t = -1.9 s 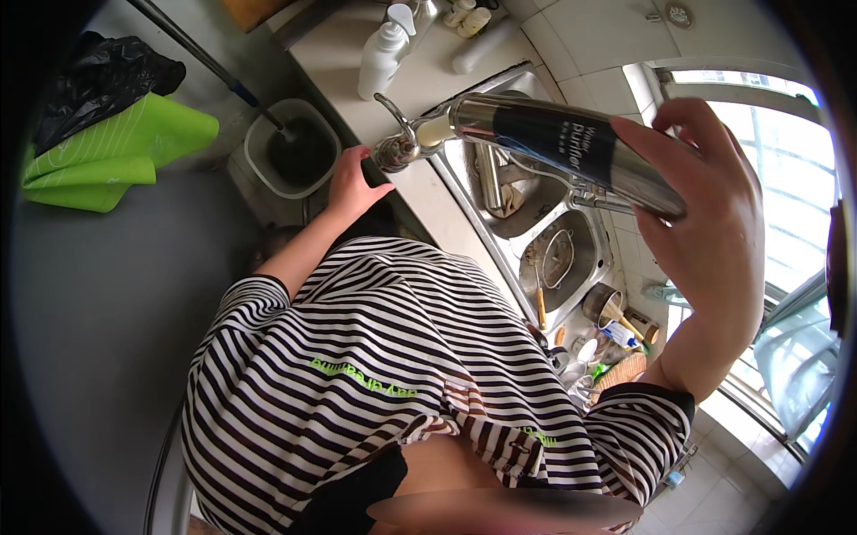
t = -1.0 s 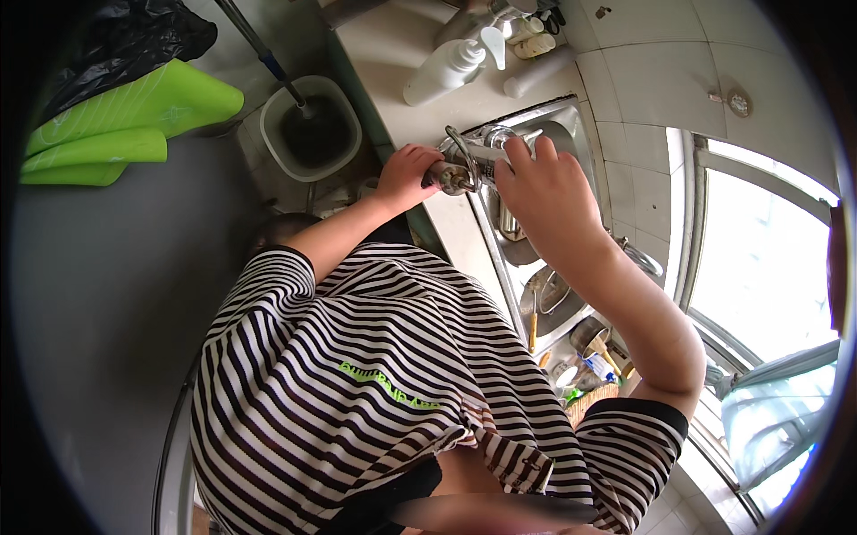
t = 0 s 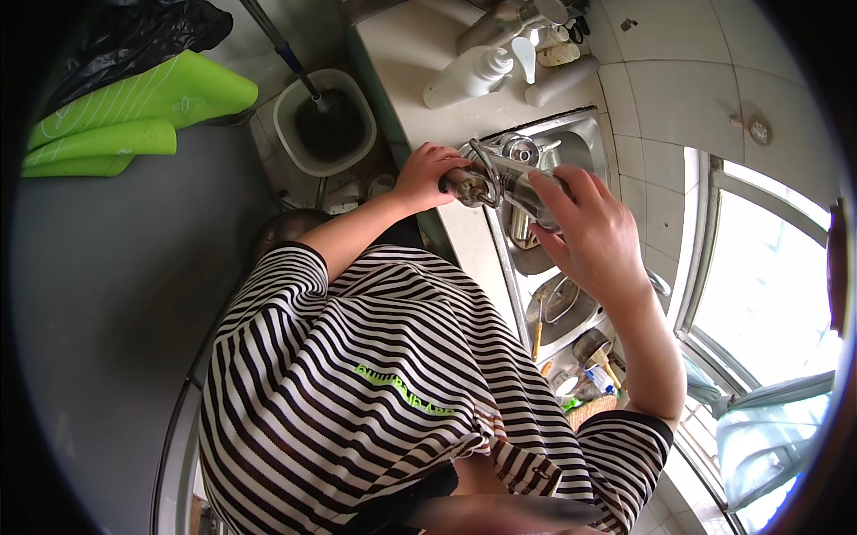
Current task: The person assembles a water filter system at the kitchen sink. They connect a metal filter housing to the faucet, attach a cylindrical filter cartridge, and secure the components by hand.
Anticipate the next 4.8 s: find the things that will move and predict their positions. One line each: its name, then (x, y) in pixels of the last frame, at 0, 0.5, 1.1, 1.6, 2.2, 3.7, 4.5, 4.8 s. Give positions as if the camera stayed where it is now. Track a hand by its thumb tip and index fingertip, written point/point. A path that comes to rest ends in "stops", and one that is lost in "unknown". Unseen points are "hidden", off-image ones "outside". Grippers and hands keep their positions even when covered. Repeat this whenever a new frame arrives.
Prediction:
right hand: (546, 229)/(539, 180) (544, 230)/(547, 176) (555, 226)/(554, 170) (551, 228)/(551, 169) (557, 233)/(552, 178) (545, 222)/(559, 176) (544, 224)/(561, 177) (551, 215)/(567, 173)

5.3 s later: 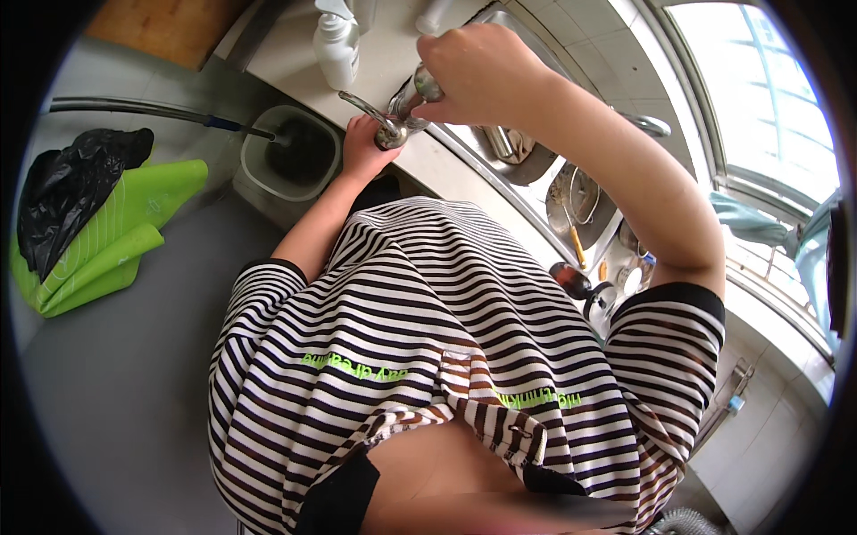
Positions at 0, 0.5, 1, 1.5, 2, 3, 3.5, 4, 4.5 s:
steel filter housing with dark label: (414, 96) (432, 103) (439, 103) (437, 105) (440, 106) (439, 96) (428, 90) stops
right hand: (449, 100)/(441, 67) (433, 95)/(432, 61) (437, 94)/(426, 62) (427, 86)/(414, 66) (420, 87)/(416, 63) (435, 115)/(407, 54) (417, 109)/(413, 55) (427, 103)/(428, 47) (429, 103)/(414, 41)

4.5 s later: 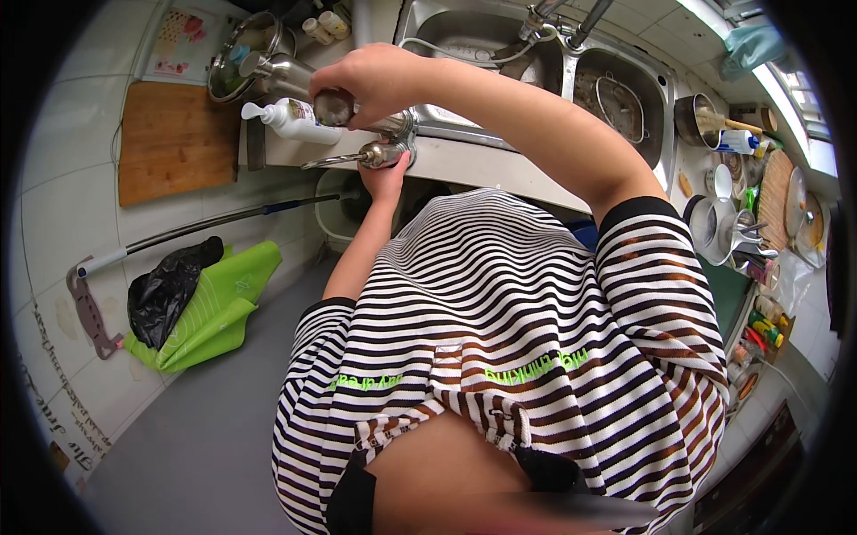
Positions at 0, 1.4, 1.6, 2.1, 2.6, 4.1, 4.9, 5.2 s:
steel filter housing with dark label: (354, 114) (372, 123) (365, 117) (375, 118) (374, 122) (376, 122) (380, 121) (372, 121)
right hand: (358, 123)/(309, 95) (353, 121)/(331, 99) (348, 124)/(322, 102) (359, 118)/(324, 97) (348, 119)/(321, 102) (352, 114)/(333, 106) stops

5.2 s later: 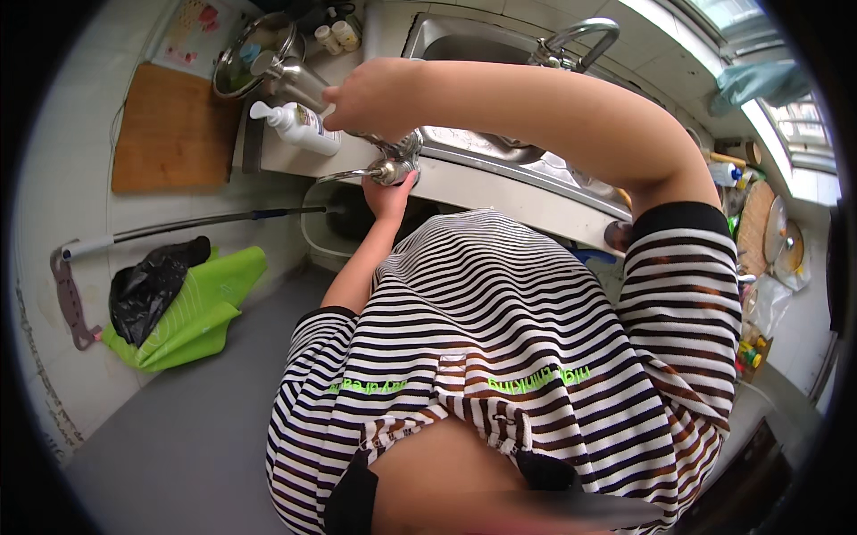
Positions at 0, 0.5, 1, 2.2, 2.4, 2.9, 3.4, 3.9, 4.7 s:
steel filter housing with dark label: (380, 138) (404, 133) (427, 123) (437, 124) (441, 121) (440, 122) (439, 125) (433, 127) (429, 129)
chrome purifier base with faucet: (399, 162) (437, 155) (446, 146) (443, 144) stops
left hand: (412, 173)/(391, 164) (457, 175)/(439, 159) (476, 169)/(455, 152) (481, 171)/(462, 158) stops
right hand: (373, 135)/(342, 118) (431, 128)/(401, 93) (457, 112)/(445, 74) (488, 102)/(449, 79) (480, 102)/(465, 66) (485, 105)/(463, 74) (485, 111)/(453, 79) (480, 108)/(450, 82) (476, 110)/(448, 85)

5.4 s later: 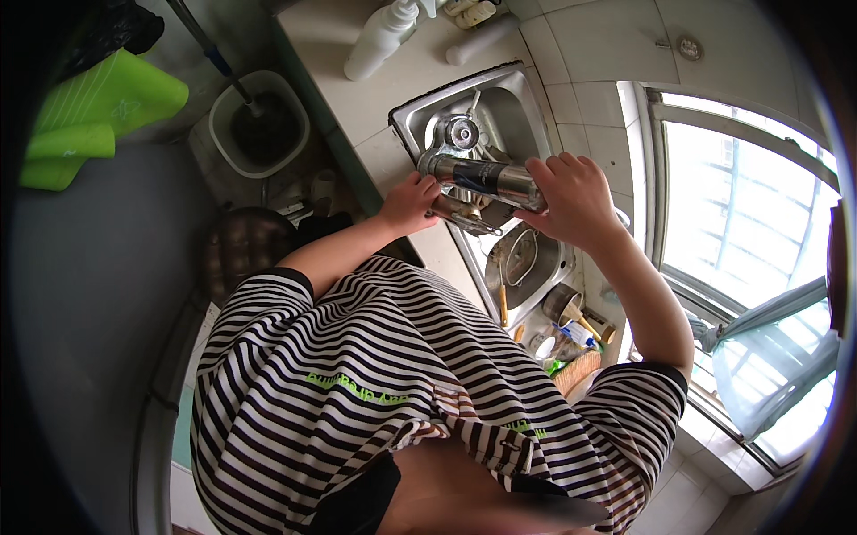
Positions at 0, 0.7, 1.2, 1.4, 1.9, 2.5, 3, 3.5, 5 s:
steel filter housing with dark label: (487, 179) (484, 184) (483, 185) (482, 185) (482, 185) (442, 153) stops
white cylindrical filter cartridge: (481, 40) (481, 40) (481, 40) (481, 40) (481, 40) (481, 40) (481, 40) (495, 40) (602, 277)
chrome purifier base with faucet: (427, 165) (427, 168) (427, 168) (427, 168) (427, 169) (416, 178) (393, 158) (396, 149) hidden
left hand: (431, 216)/(436, 194) (429, 218)/(435, 193) (429, 221)/(434, 195) (428, 221)/(434, 194) (427, 220)/(432, 195) (394, 201)/(401, 186) (358, 182)/(371, 164) (340, 193)/(356, 153) (636, 324)/(667, 334)
right hand: (527, 210)/(537, 173) (509, 213)/(532, 182) (507, 213)/(527, 185) (502, 213)/(525, 188) (500, 210)/(523, 187) (507, 176)/(538, 143) (471, 72)/(468, 52) (477, 59)/(475, 46) (618, 316)/(622, 299)

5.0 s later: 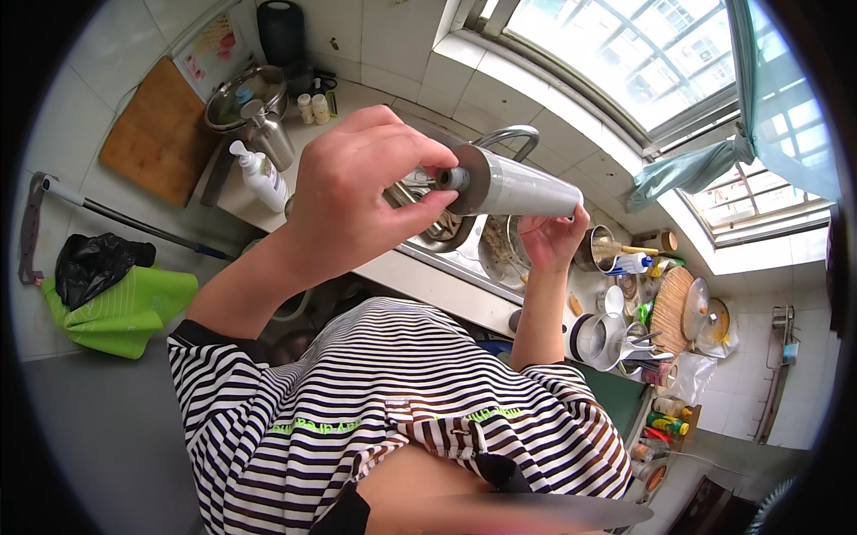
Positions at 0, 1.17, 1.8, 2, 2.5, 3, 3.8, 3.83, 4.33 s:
white cylindrical filter cartridge: (516, 189) (431, 184) (349, 176) (357, 176) (376, 177) (349, 178) (328, 176) (328, 176) (322, 179)
chrome purifier base with faucet: hidden (324, 246) (299, 236) (298, 237) (298, 234) stops
left hand: (430, 190)/(446, 162) (246, 195)/(246, 186) (341, 271)/(329, 248) (342, 274)/(332, 253) (348, 275)/(337, 251) (350, 274)/(339, 248) (348, 278)/(338, 252) stops
right hand: (580, 207)/(566, 188) (471, 187)/(478, 155) (395, 169)/(393, 143) (404, 166)/(402, 141) (425, 168)/(421, 143) (399, 170)/(379, 151) (374, 170)/(355, 155) (375, 170)/(355, 155) (375, 181)/(349, 159)

